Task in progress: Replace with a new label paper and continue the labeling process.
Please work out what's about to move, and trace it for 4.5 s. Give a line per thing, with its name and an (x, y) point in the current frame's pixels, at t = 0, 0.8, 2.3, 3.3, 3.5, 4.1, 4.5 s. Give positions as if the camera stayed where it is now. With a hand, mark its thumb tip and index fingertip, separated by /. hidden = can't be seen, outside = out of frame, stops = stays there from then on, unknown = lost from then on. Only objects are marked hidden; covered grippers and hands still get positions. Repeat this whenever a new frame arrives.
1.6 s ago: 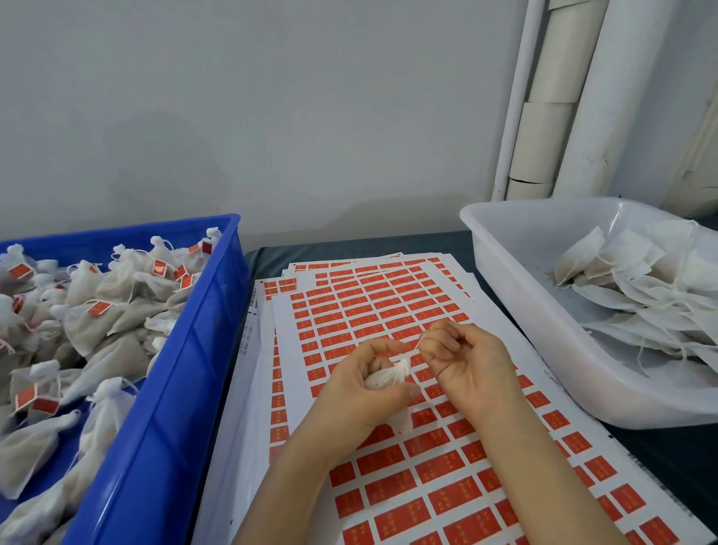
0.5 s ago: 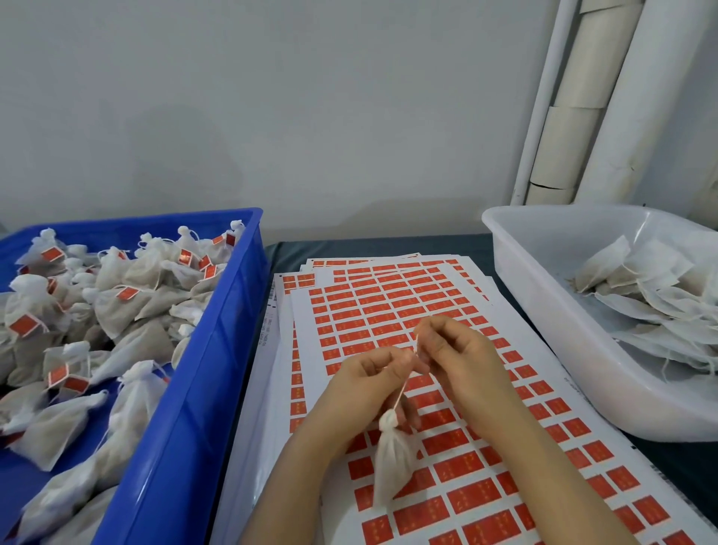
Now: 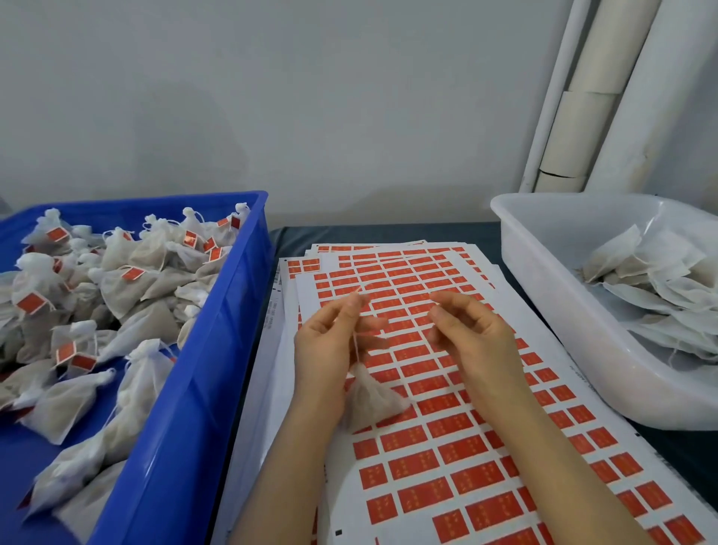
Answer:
white drawstring tea bag: (371, 399) (356, 380) (359, 385) (357, 386) (354, 385) (319, 504) (338, 524)
sheet of red labels: (409, 360) (448, 356) (451, 356) (450, 358) (450, 358) (472, 353) (491, 350)
small red label sticker: (396, 503) (390, 467) (390, 449) (390, 452) (389, 452) (400, 380) (437, 398)
left hand: (356, 295)/(368, 296) (326, 288)/(339, 286) (328, 292)/(343, 289) (331, 290)/(346, 287) (327, 287)/(344, 284) (413, 385)/(398, 397) (425, 425)/(432, 399)
right hand: (433, 305)/(430, 300) (363, 494)/(369, 410) (370, 469)/(369, 445) (373, 473)/(367, 441) (379, 465)/(368, 439) (393, 399)/(385, 367) (417, 421)/(431, 383)

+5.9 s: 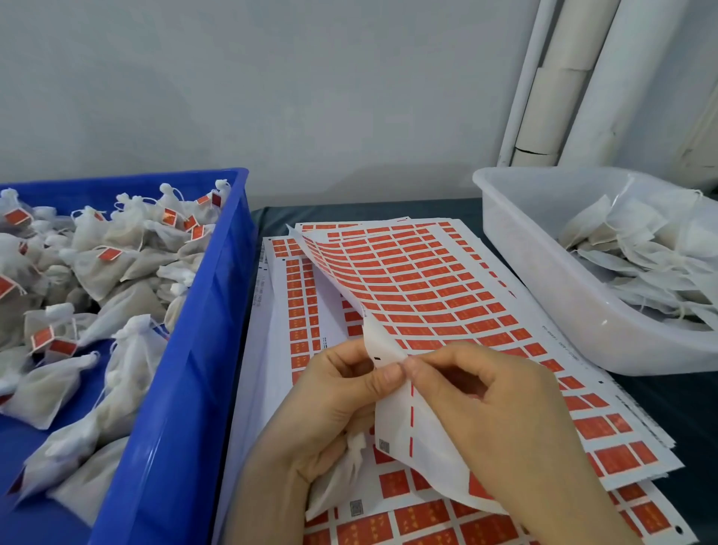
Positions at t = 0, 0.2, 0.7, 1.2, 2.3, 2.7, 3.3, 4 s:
white drawstring tea bag: (337, 476) (336, 476) (335, 476) (332, 484) (312, 501) (329, 451) (408, 357) (419, 366)
small red label sticker: hidden hidden hidden (423, 375) (399, 418) (431, 386) (494, 216) (407, 290)
left hand: (406, 374)/(417, 344) (407, 377)/(418, 346) (416, 378)/(418, 343) (416, 385)/(422, 356) (288, 357)/(328, 381) (341, 274)/(350, 265) (419, 249)/(435, 245) (410, 278)/(420, 270)
right hand: (410, 378)/(409, 377) (409, 355)/(416, 374) (412, 362)/(419, 372) (410, 375)/(422, 392) (404, 383)/(404, 403) (440, 366)/(431, 370) (492, 217)/(502, 210) (411, 289)/(416, 242)

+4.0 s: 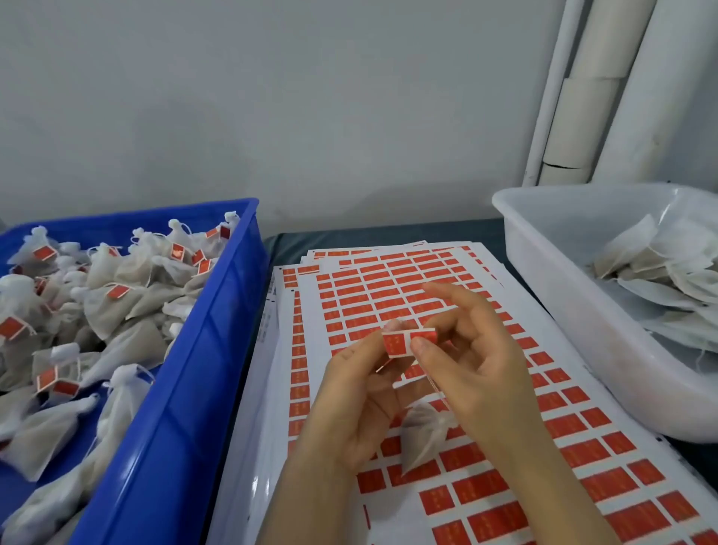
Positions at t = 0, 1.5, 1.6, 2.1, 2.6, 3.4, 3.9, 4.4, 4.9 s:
small red label sticker: (408, 343) (424, 328) (419, 329) (411, 325) (410, 326) (417, 327) (416, 327) (412, 329) (402, 344)
left hand: (413, 327)/(426, 316) (421, 333)/(417, 309) (414, 332)/(410, 310) (411, 324)/(399, 306) (411, 331)/(419, 319) (408, 329)/(413, 320) (407, 329)/(410, 318) (406, 329)/(409, 320) (391, 334)/(398, 337)
right hand: (411, 345)/(418, 289) (428, 329)/(443, 273) (428, 325)/(440, 283) (419, 329)/(418, 328) (419, 333)/(410, 313) (425, 331)/(455, 308) (424, 327)/(453, 315) (420, 331)/(418, 325) (410, 333)/(412, 336)

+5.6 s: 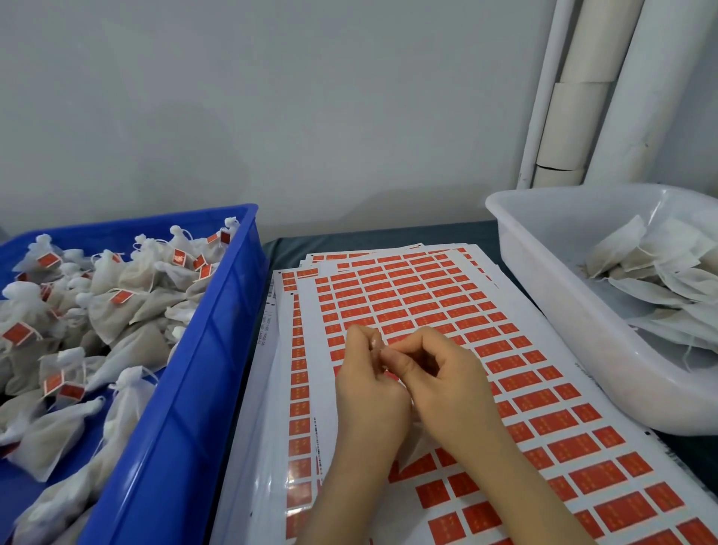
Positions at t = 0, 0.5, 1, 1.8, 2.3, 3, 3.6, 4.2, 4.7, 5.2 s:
white drawstring tea bag: (413, 440) (399, 432) (403, 397) (119, 357) (173, 353) stops
small red label sticker: (378, 351) (342, 326) (322, 330) (112, 399) (155, 386) stops
white drawstring tea bag: hidden hidden hidden hidden hidden hidden hidden (634, 288) (406, 351) (397, 360)
left hand: (391, 356)/(395, 351) (327, 322)/(334, 321) (316, 333)/(319, 331) unknown
right hand: (380, 351)/(381, 357) (366, 373)/(371, 379) (391, 350)/(377, 376) (105, 300)/(97, 306) (240, 266)/(230, 265) (636, 355)/(645, 364) (603, 343)/(600, 340) (632, 247)/(634, 263) (407, 293)/(414, 297) (426, 310)/(414, 316)

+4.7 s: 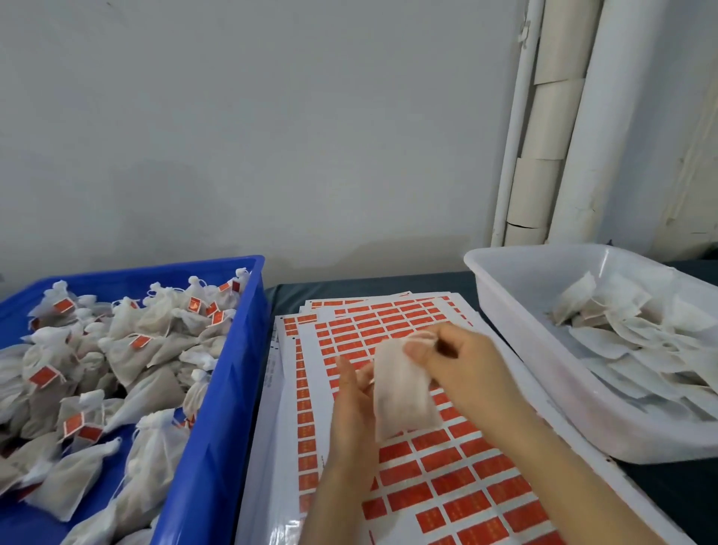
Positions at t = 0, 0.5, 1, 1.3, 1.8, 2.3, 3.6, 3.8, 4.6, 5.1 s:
white drawstring tea bag: (403, 388) (394, 396) (392, 409) (392, 409) (389, 402) (387, 403) (415, 400) (399, 395) (343, 380) (384, 398)
left hand: (349, 356)/(386, 354) (393, 370)/(383, 374) (406, 369)/(397, 385) (403, 369)/(406, 381) (415, 382)/(418, 387) (425, 391)/(413, 370) (382, 366)/(412, 403) (393, 364)/(424, 401) (361, 381)/(363, 380) (378, 388)/(384, 377)
right hand: (402, 338)/(408, 342) (418, 352)/(407, 358) (420, 364)/(408, 370) (433, 360)/(406, 371) (435, 356)/(427, 377) (449, 350)/(436, 370) (432, 355)/(417, 381) (400, 379)/(395, 392) (385, 395)/(386, 393) (383, 412)/(388, 417)

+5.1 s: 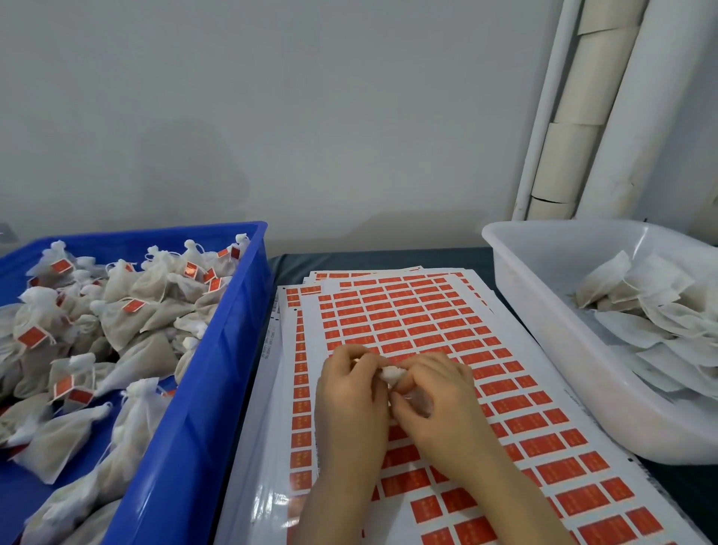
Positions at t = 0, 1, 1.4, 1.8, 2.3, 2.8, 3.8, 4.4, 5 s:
white drawstring tea bag: (388, 378) (381, 394) (396, 404) (417, 417) (401, 423) (392, 422) (423, 412) (428, 418) (380, 381)
left hand: (383, 366)/(389, 356) (380, 346)/(392, 347) (389, 350)/(404, 365) (425, 365)/(434, 365) (407, 360)/(423, 369) (389, 349)/(399, 348) (445, 383)/(415, 344) (452, 398)/(426, 352) (397, 365)/(397, 340)
right hand: (386, 392)/(392, 399) (382, 381)/(376, 374) (410, 362)/(409, 365) (411, 360)/(415, 359) (395, 364)/(397, 360) (403, 364)/(394, 358) (441, 351)/(431, 353) (467, 353)/(462, 354) (403, 361)/(399, 369)

